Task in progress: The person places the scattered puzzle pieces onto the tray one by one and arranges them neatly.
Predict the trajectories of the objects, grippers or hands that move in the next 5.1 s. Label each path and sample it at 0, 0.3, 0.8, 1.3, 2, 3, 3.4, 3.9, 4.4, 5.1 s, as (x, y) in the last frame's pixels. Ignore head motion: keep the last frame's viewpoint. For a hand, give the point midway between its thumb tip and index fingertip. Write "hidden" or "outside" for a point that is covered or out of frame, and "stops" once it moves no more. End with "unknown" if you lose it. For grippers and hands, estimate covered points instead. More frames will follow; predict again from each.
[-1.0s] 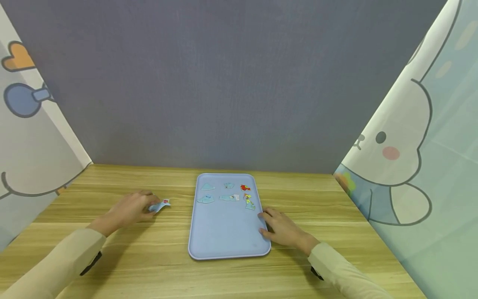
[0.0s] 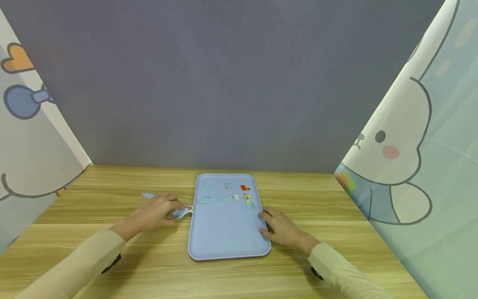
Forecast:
light blue puzzle piece with red detail: (183, 212) (191, 213) (200, 214) (205, 213) stops
left hand: (176, 219) (184, 220) (193, 221) (199, 219) (200, 219) (184, 212) (169, 209) (156, 203) (149, 203) (145, 202)

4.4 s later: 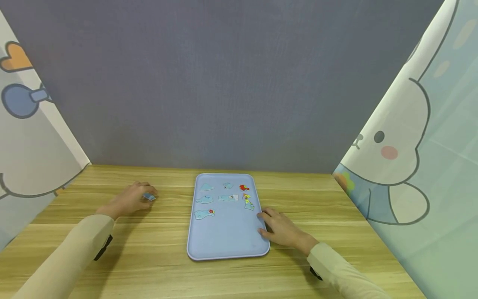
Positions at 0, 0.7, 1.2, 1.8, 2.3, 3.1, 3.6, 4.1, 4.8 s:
small plain light blue puzzle piece: (149, 196) (149, 197) (149, 198) (148, 199) (148, 199) (150, 198) (155, 198) (165, 200) (184, 205)
left hand: (148, 203) (143, 201) (142, 202) (141, 203) (141, 204) (141, 204) (147, 204) (158, 205) (178, 210)

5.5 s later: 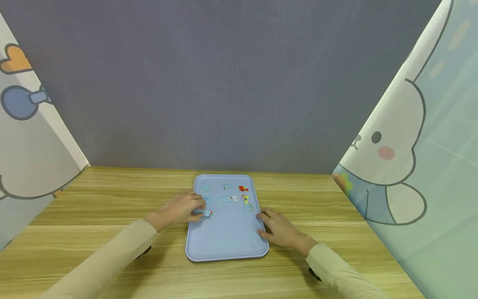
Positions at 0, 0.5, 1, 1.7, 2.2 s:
small plain light blue puzzle piece: (204, 213) (216, 212) (225, 213) (231, 210) (231, 211)
left hand: (199, 217) (211, 216) (222, 217) (228, 214) (228, 216)

